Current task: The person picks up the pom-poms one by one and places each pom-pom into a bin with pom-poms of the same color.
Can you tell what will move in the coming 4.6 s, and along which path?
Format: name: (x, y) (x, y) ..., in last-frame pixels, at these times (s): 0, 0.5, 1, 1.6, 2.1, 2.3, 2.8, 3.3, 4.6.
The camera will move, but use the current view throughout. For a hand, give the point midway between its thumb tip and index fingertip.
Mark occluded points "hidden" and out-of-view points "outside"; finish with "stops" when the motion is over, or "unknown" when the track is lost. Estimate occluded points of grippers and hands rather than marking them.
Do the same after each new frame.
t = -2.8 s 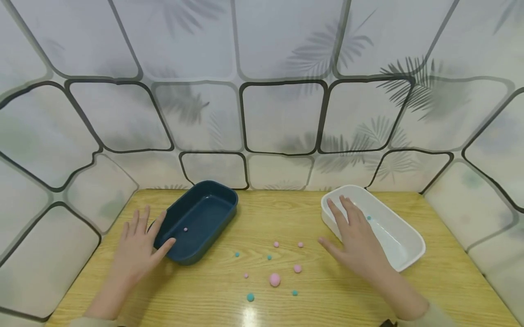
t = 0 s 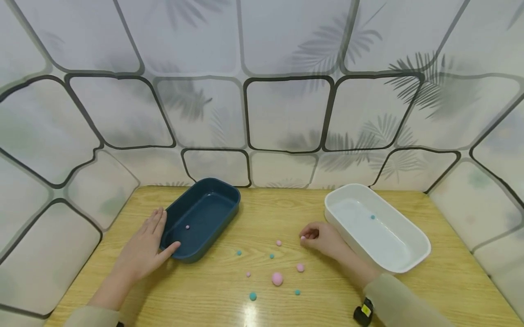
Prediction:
small pink pom-pom: (303, 239) (288, 225) (267, 209) (242, 202) (226, 203) (222, 203) (222, 204) (220, 217) (220, 217)
right hand: (300, 239) (287, 225) (266, 209) (241, 201) (226, 203) (222, 203) (221, 203) (225, 201) (275, 226)

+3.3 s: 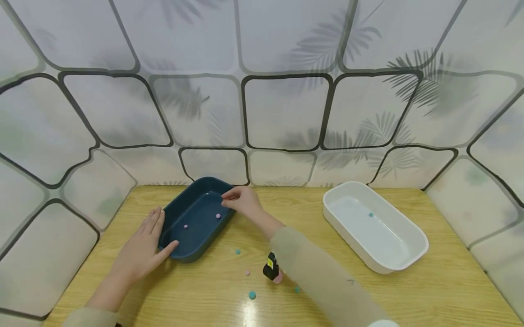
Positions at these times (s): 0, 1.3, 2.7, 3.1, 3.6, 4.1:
small pink pom-pom: (278, 242) (278, 242) (278, 240) (277, 239) (275, 232) (263, 215)
right hand: (223, 200) (273, 225) (276, 241) (276, 240) (274, 234) (262, 216)

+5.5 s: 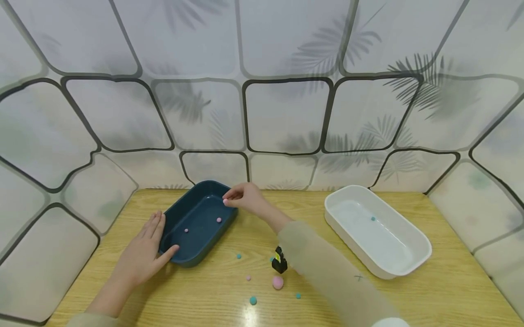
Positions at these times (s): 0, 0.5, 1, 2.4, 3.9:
small pink pom-pom: (225, 202) (222, 202) (224, 219) stops
right hand: (224, 201) (221, 202) (223, 200) (247, 202) (297, 249)

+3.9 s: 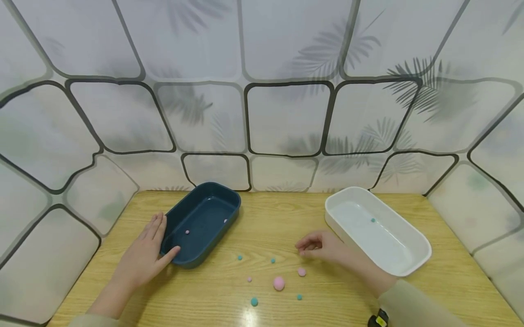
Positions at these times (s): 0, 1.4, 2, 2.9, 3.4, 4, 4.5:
medium pink pom-pom: (302, 272) (302, 271) (301, 265) (268, 236) (243, 216) (218, 201) (206, 205)
right hand: (297, 250) (298, 273) (297, 266) (265, 236) (240, 217) (215, 202) (204, 205)

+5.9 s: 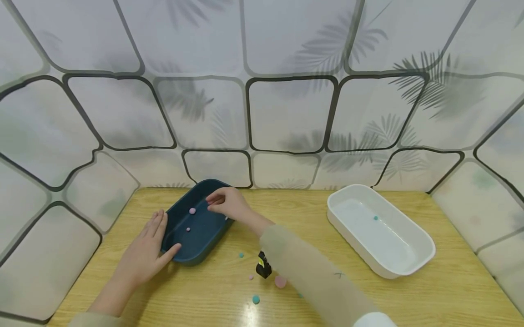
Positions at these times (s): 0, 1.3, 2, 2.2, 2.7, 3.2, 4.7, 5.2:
large pink pom-pom: (280, 282) (280, 282) (280, 282) (280, 282) (280, 282) (280, 281) (266, 250) (246, 224)
right hand: (208, 204) (258, 225) (275, 256) (276, 263) (276, 277) (277, 286) (263, 252) (242, 225)

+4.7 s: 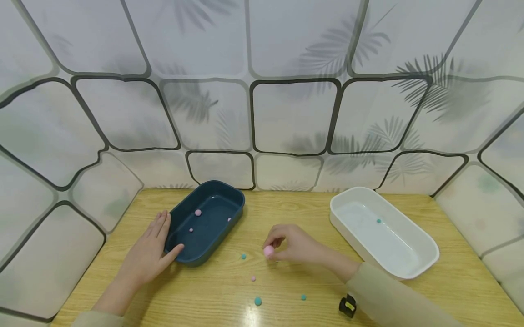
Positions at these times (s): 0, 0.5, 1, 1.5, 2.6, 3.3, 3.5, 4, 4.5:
large pink pom-pom: (269, 252) (248, 224) (228, 210) (217, 207) (217, 213) stops
right hand: (265, 254) (245, 226) (226, 211) (214, 208) (216, 202) (219, 199) (223, 201) (230, 212) (243, 231)

